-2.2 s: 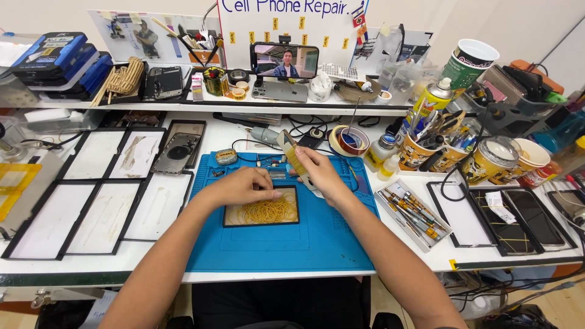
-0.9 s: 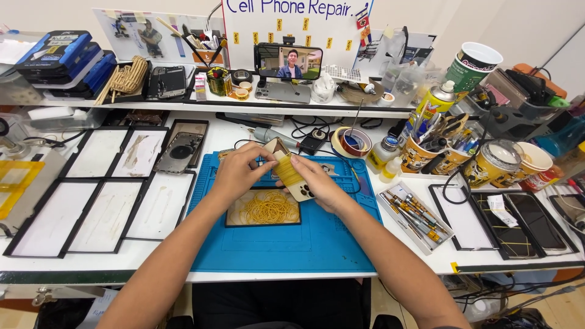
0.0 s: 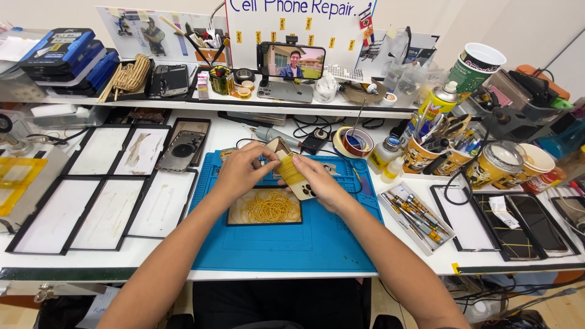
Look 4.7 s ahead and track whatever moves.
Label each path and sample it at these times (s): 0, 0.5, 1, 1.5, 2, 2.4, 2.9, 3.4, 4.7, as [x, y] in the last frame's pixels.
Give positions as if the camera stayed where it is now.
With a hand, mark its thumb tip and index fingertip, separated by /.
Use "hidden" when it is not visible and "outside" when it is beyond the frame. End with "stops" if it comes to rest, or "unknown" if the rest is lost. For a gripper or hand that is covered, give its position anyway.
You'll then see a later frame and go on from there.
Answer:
gold smartphone wrapped in rubber bands: [292, 170] [292, 170] [294, 168] [285, 168] [304, 160] [301, 163] [291, 173] stops
left hand: [273, 161]/[275, 160] [273, 162]/[273, 160] [276, 164]/[277, 155] [250, 135]/[256, 138] [281, 185]/[285, 188] [279, 191]/[281, 190] [278, 165]/[279, 161] stops
right hand: [292, 157]/[284, 155] [291, 155]/[283, 153] [292, 153]/[285, 152] [287, 160]/[279, 154] [306, 142]/[303, 147] [304, 142]/[299, 147] [291, 155]/[284, 155] stops

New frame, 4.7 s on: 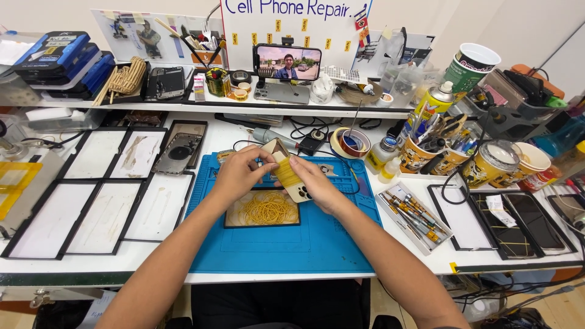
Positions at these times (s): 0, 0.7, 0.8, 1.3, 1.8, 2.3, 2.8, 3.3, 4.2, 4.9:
gold smartphone wrapped in rubber bands: [288, 173] [288, 172] [288, 172] [291, 168] [289, 172] [280, 167] [299, 162] stops
yellow rubber band: hidden hidden hidden hidden hidden hidden [237, 122] [260, 151] hidden hidden
left hand: [272, 165]/[273, 161] [273, 165]/[274, 162] [273, 164]/[274, 162] [274, 162]/[275, 161] [273, 165]/[272, 161] [263, 150]/[269, 151] [234, 128]/[241, 128] [266, 157]/[266, 148] [276, 181]/[276, 181] [281, 197]/[283, 193]
right hand: [287, 157]/[279, 155] [289, 159]/[281, 157] [291, 158]/[282, 157] [294, 153]/[282, 153] [288, 158]/[279, 157] [280, 162]/[273, 159] [300, 145]/[296, 147] [299, 144]/[294, 147] [298, 146]/[292, 149] [295, 148]/[292, 150]

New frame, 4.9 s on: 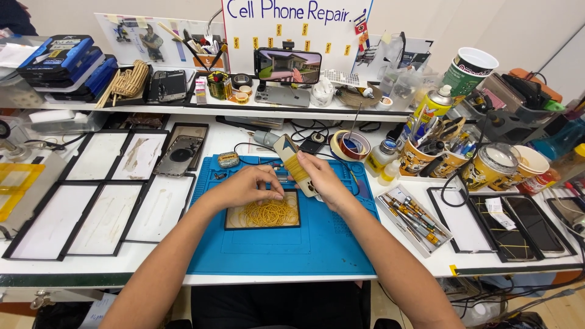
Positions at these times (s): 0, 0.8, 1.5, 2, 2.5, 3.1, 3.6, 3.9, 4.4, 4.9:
left hand: [281, 199]/[283, 195] [276, 170]/[276, 164] [273, 164]/[275, 162] [278, 168]/[282, 158] [211, 119]/[226, 114] [282, 204]/[277, 204] [272, 165]/[272, 155] [276, 169]/[277, 164] [274, 169]/[275, 166] [276, 175]/[280, 165]
right hand: [295, 150]/[292, 152] [286, 163]/[278, 157] [292, 157]/[283, 155] [289, 158]/[282, 154] [291, 162]/[285, 157] [302, 147]/[301, 148] [292, 155]/[288, 153] [286, 161]/[279, 157] [286, 163]/[278, 157] [290, 158]/[281, 152]

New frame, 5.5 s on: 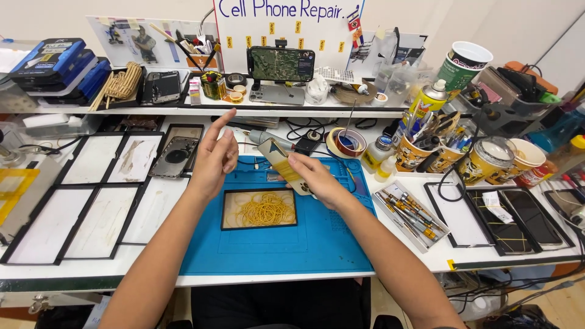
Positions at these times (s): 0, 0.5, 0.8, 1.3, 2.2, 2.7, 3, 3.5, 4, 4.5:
gold smartphone wrapped in rubber bands: [285, 167] [293, 163] [292, 164] [283, 175] [284, 169] [285, 170] [285, 168] [302, 160] [296, 163] [296, 163]
left hand: [229, 132]/[236, 114] [279, 196]/[285, 189] [272, 186]/[276, 181] [270, 168]/[271, 164] [269, 165]/[270, 163] [268, 170]/[277, 155] [243, 143]/[248, 121] [265, 210]/[272, 207] [277, 186]/[264, 198] [282, 196]/[272, 196]
right hand: [288, 154]/[281, 151] [296, 145]/[292, 146] [292, 146]/[289, 147] [278, 163]/[271, 156] [289, 156]/[281, 151] [285, 156]/[280, 153] [288, 153]/[278, 154] [305, 139]/[298, 143] [296, 142]/[291, 145] [295, 141]/[291, 145]

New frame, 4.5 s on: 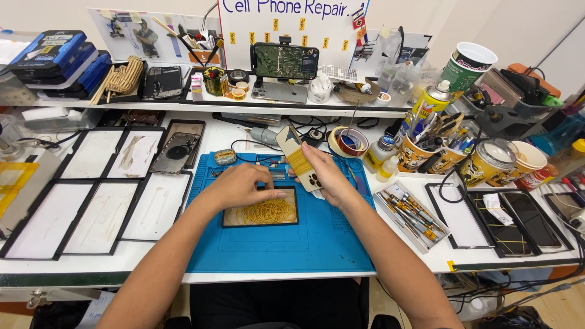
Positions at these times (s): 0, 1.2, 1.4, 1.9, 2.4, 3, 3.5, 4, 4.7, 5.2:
gold smartphone wrapped in rubber bands: [299, 161] [287, 172] [287, 171] [288, 165] [291, 165] [293, 162] [295, 162] [288, 177] [289, 173] [292, 170]
left hand: [284, 194]/[273, 194] [271, 167]/[272, 162] [271, 168]/[272, 164] [279, 178]/[282, 170] [229, 129]/[240, 135] [273, 199]/[275, 197] [279, 201]/[273, 204] [282, 204]/[276, 215] [280, 197]/[275, 205] [270, 186]/[269, 185]
right hand: [299, 139]/[294, 143] [289, 159]/[281, 152] [292, 159]/[284, 152] [290, 152]/[281, 145] [292, 149]/[286, 148] [294, 143]/[290, 144] [296, 144]/[291, 145] [296, 160]/[286, 158] [296, 155]/[285, 154] [296, 152]/[285, 153]

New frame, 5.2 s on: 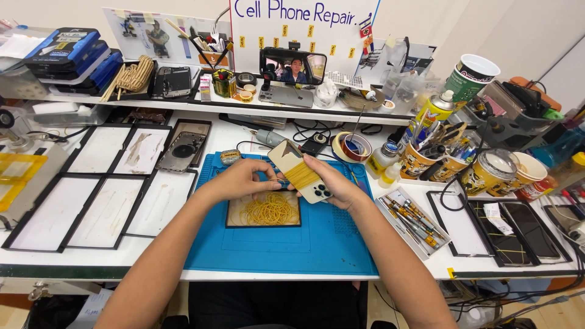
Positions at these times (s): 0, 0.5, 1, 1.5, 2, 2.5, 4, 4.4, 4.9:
left hand: [276, 187]/[275, 186] [278, 196]/[274, 194] [282, 171]/[283, 164] [279, 167]/[279, 165] [283, 176]/[285, 171] [265, 150]/[272, 152] [279, 202]/[280, 199] [281, 171]/[282, 163] [278, 168]/[279, 166]
right hand: [303, 154]/[291, 156] [302, 155]/[288, 155] [298, 165]/[292, 153] [296, 166]/[286, 155] [295, 162]/[287, 152] [287, 167]/[278, 161] [306, 148]/[293, 146] [299, 153]/[291, 147] [293, 165]/[284, 155]

